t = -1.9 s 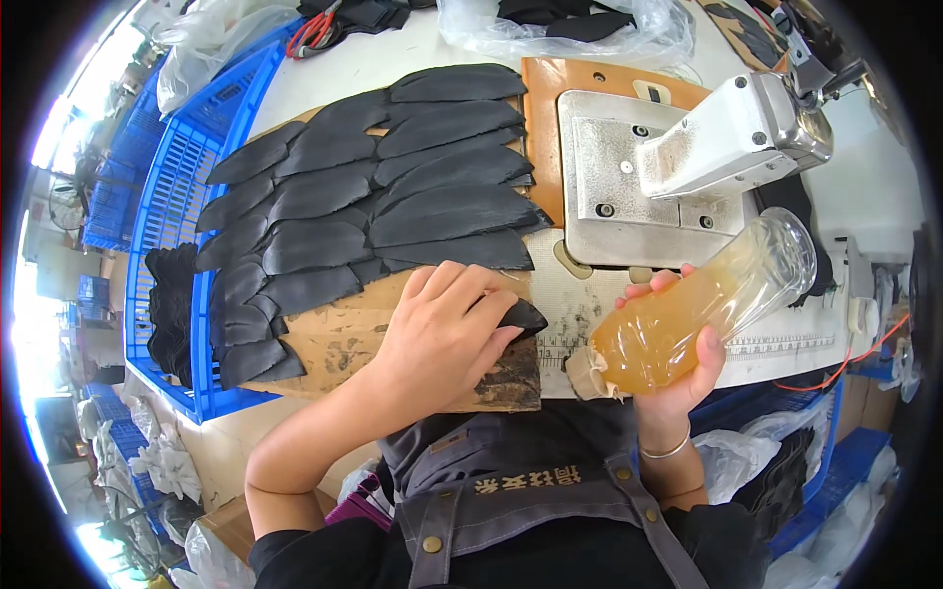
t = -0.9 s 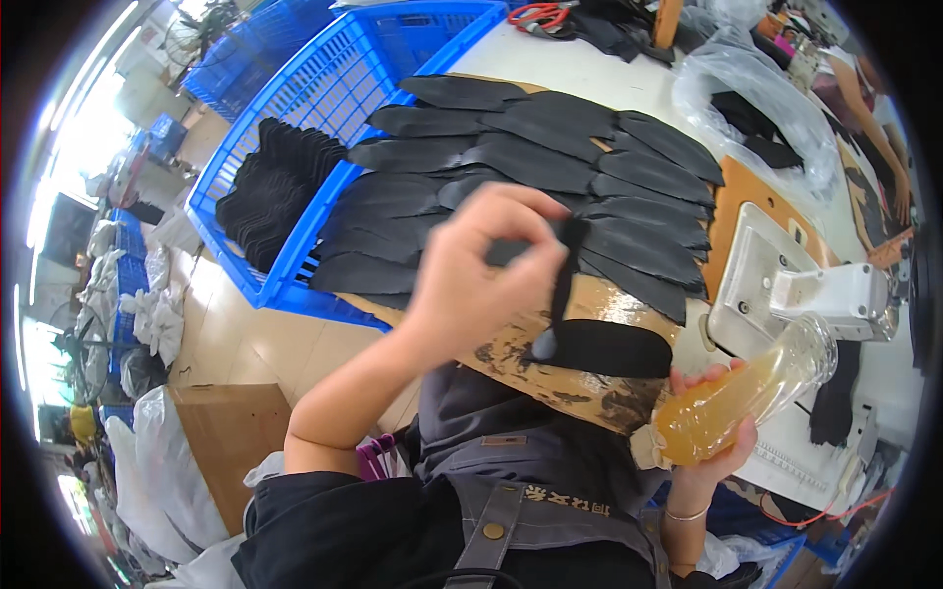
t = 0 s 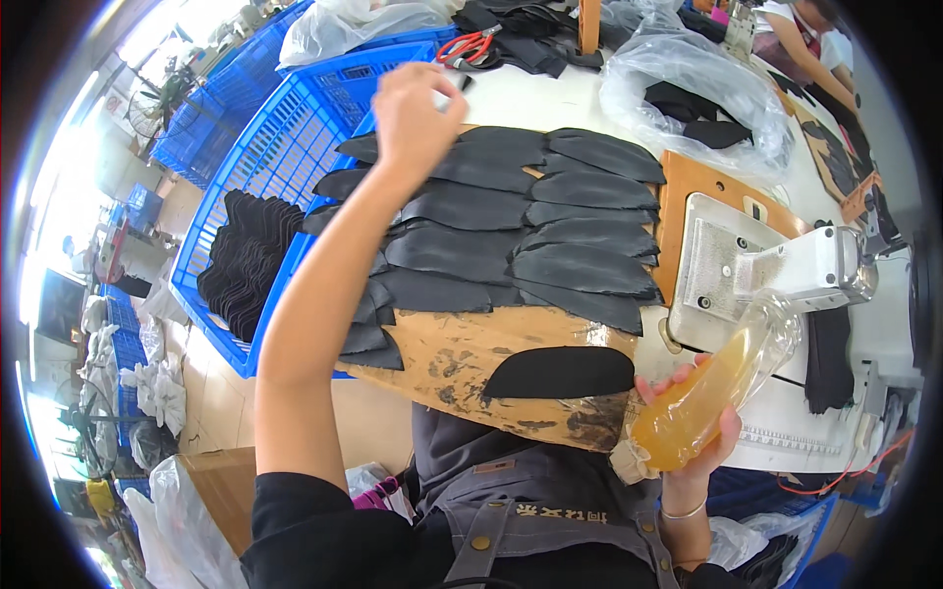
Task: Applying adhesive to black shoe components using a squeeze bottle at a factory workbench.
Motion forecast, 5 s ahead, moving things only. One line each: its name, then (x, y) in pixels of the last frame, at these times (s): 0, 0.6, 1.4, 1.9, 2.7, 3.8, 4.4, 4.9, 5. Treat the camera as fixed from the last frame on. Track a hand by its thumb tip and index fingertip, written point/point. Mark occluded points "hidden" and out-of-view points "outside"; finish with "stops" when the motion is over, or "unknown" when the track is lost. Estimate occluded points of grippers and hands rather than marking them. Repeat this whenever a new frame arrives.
clear squeeze bottle of amber glue: (710, 389) (708, 389) (731, 377) (768, 390) (471, 407) (734, 396) (612, 447) (755, 394) (745, 392)
curved black shoe piece: (449, 91) (488, 141) stops
left hand: (454, 96)/(447, 97) (503, 153)/(479, 140) (475, 406)/(480, 393) (455, 404)/(461, 393) (463, 412)/(463, 402) (456, 407)/(464, 403) (449, 410)/(455, 399) (520, 410)/(511, 384) (555, 418)/(563, 365)
right hand: (735, 406)/(702, 352) (732, 406)/(696, 353) (718, 427)/(746, 303) (774, 434)/(781, 331) (434, 448)/(443, 326) (641, 406)/(715, 322) (522, 429)/(560, 341) (785, 421)/(773, 347) (772, 408)/(750, 347)

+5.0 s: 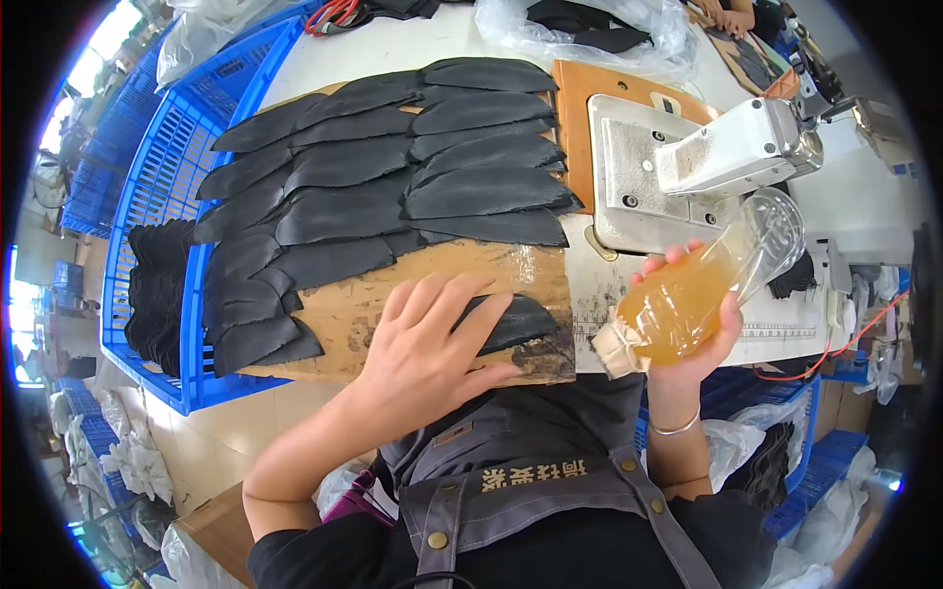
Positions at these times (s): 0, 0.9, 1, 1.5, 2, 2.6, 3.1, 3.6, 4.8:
clear squeeze bottle of amber glue: (701, 287) (700, 293) (700, 294) (640, 314) (639, 311) (634, 306) (632, 307) (632, 309) (364, 366)
curved black shoe piece: (498, 321) (505, 314) (508, 313) (473, 323) (467, 322) (212, 171) (342, 193) (337, 197) (325, 196)
left hand: (497, 363)/(488, 302) (510, 338)/(511, 298) (508, 336)/(505, 302) (510, 326)/(513, 296) (522, 329)/(520, 310) (199, 186)/(191, 194) (368, 204)/(354, 203) (361, 215)/(336, 206) (394, 377)/(387, 368)
right hand: (737, 299)/(694, 239) (718, 321)/(684, 249) (721, 320)/(683, 251) (662, 353)/(601, 275) (664, 340)/(604, 273) (670, 308)/(608, 268) (672, 304)/(608, 268) (674, 306)/(607, 269) (370, 434)/(330, 295)

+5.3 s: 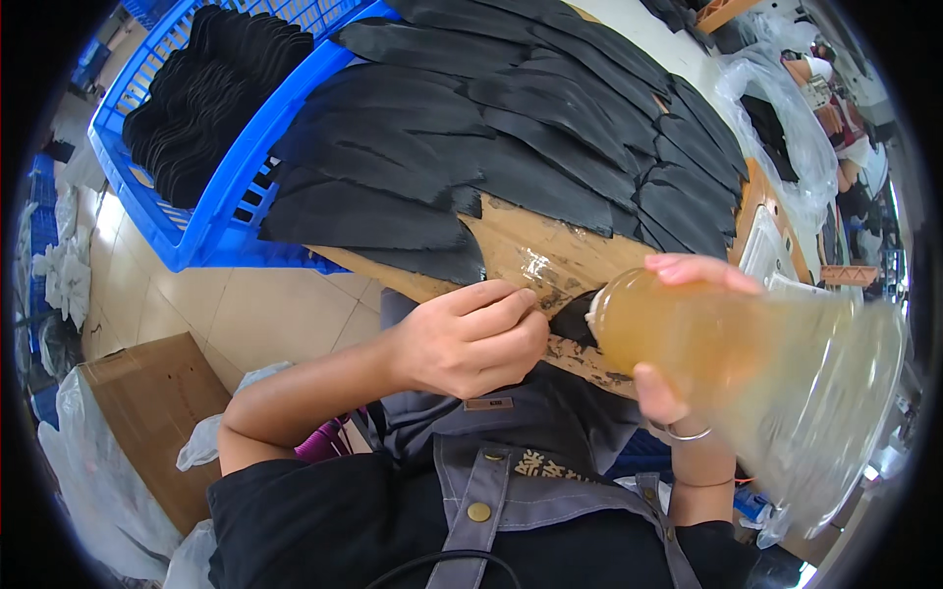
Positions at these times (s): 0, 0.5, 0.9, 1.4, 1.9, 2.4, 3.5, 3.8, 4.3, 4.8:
clear squeeze bottle of amber glue: (744, 361) (809, 403) (708, 421) (809, 420) (786, 401) (761, 403) (766, 420) (766, 438) (764, 417) (759, 421)
curved black shoe piece: (582, 320) (582, 320) (582, 320) (582, 320) (582, 320) (616, 323) (589, 141) (556, 183) stops
neat stack of curved black pieces: hidden hidden hidden hidden hidden hidden (802, 181) (802, 181) (748, 131) (776, 147)
left hand: (527, 335)/(534, 335) (522, 339)/(532, 334) (518, 339)/(531, 336) (512, 336)/(529, 334) (607, 381)/(630, 372) (639, 358)/(645, 355) (699, 183)/(726, 157) (764, 145)/(760, 129) (733, 149)/(732, 119) (787, 172)/(780, 161)
right hand: (619, 373)/(686, 261) (748, 393)/(809, 346) (584, 404)/(643, 298) (760, 406)/(816, 370) (792, 426)/(796, 367) (769, 420)/(771, 371) (769, 443)/(777, 394) (766, 455)/(779, 420) (770, 433)/(775, 400) (771, 432)/(772, 402)

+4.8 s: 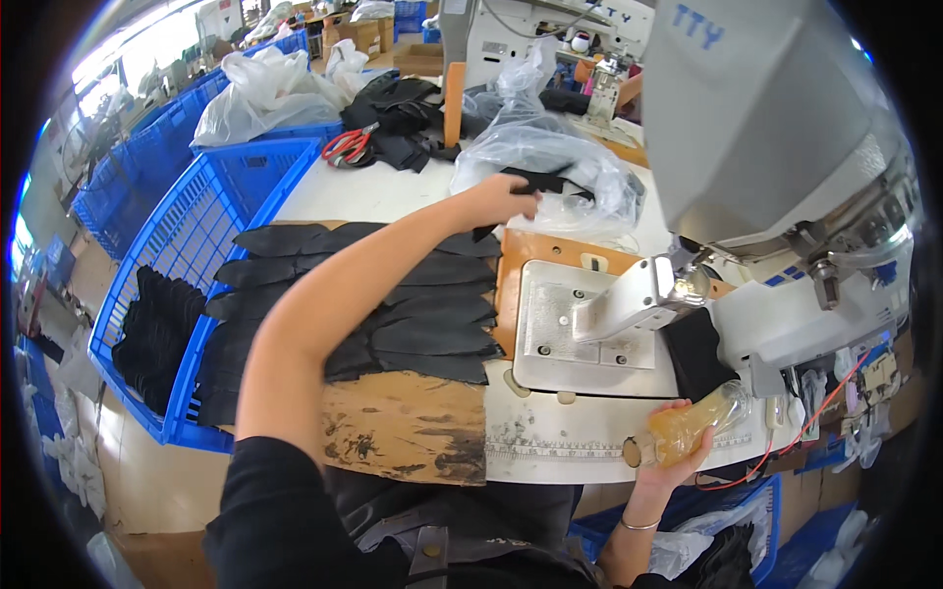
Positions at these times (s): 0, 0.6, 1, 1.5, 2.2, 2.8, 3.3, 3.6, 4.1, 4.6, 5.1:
clear squeeze bottle of amber glue: (688, 427) (690, 426) (689, 424) (688, 427) (692, 426) (688, 417) (713, 444) (749, 411) (700, 410) stops
neat stack of curved black pieces: (508, 203) (502, 273) (581, 230) (558, 243) stops
loose bunch of black shoe pieces: (521, 179) (521, 179) (521, 179) (550, 189) (555, 181) (540, 168) (470, 255) (442, 392) (426, 437) (408, 445) (406, 442)
curved black shoe piece: hidden hidden hidden hidden hidden hidden hidden hidden hidden (433, 436) (450, 417)
left hand: (534, 212)/(538, 205) (517, 242)/(554, 295) (590, 236)/(580, 240) (534, 210)/(538, 186) (540, 200)/(536, 181) (524, 153)/(535, 154) (442, 237)/(467, 242) (399, 375)/(421, 365) (387, 412)/(425, 415) (378, 484)/(436, 426) (404, 435)/(446, 418)
right hand: (711, 427)/(691, 401) (715, 423)/(694, 400) (716, 423)/(693, 400) (716, 425)/(693, 403) (718, 425)/(694, 401) (716, 416)/(693, 395) (704, 472)/(720, 430) (743, 414)/(743, 388) (658, 453)/(647, 390) (468, 470)/(442, 389) (445, 420)/(439, 368)

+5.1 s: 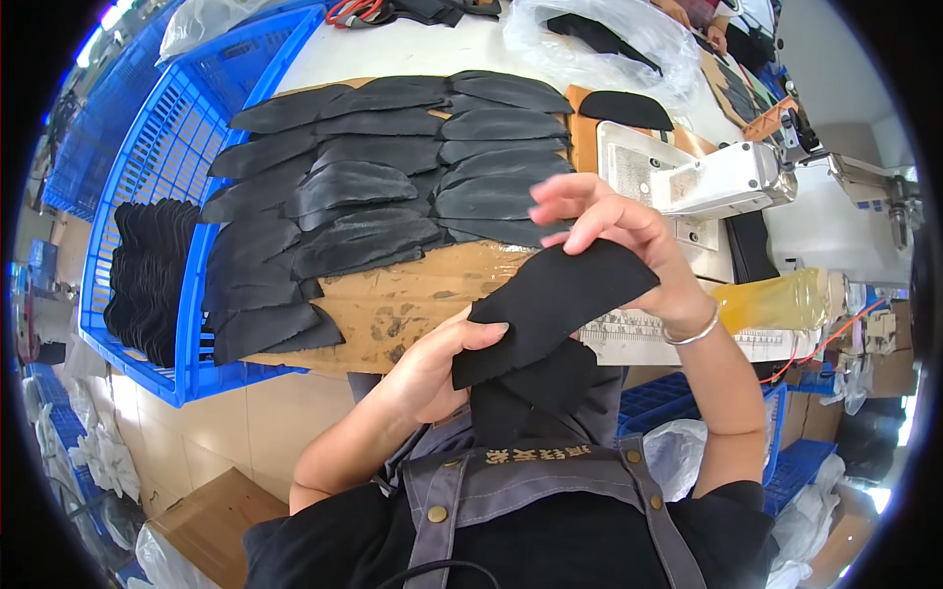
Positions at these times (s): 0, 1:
loose bunch of black shoe pieces: (542, 339) (330, 364)
curved black shoe piece: (567, 299) (471, 317)
left hand: (502, 327)/(536, 299) (252, 337)/(284, 283)
right hand: (585, 305)/(568, 237) (489, 355)/(465, 288)

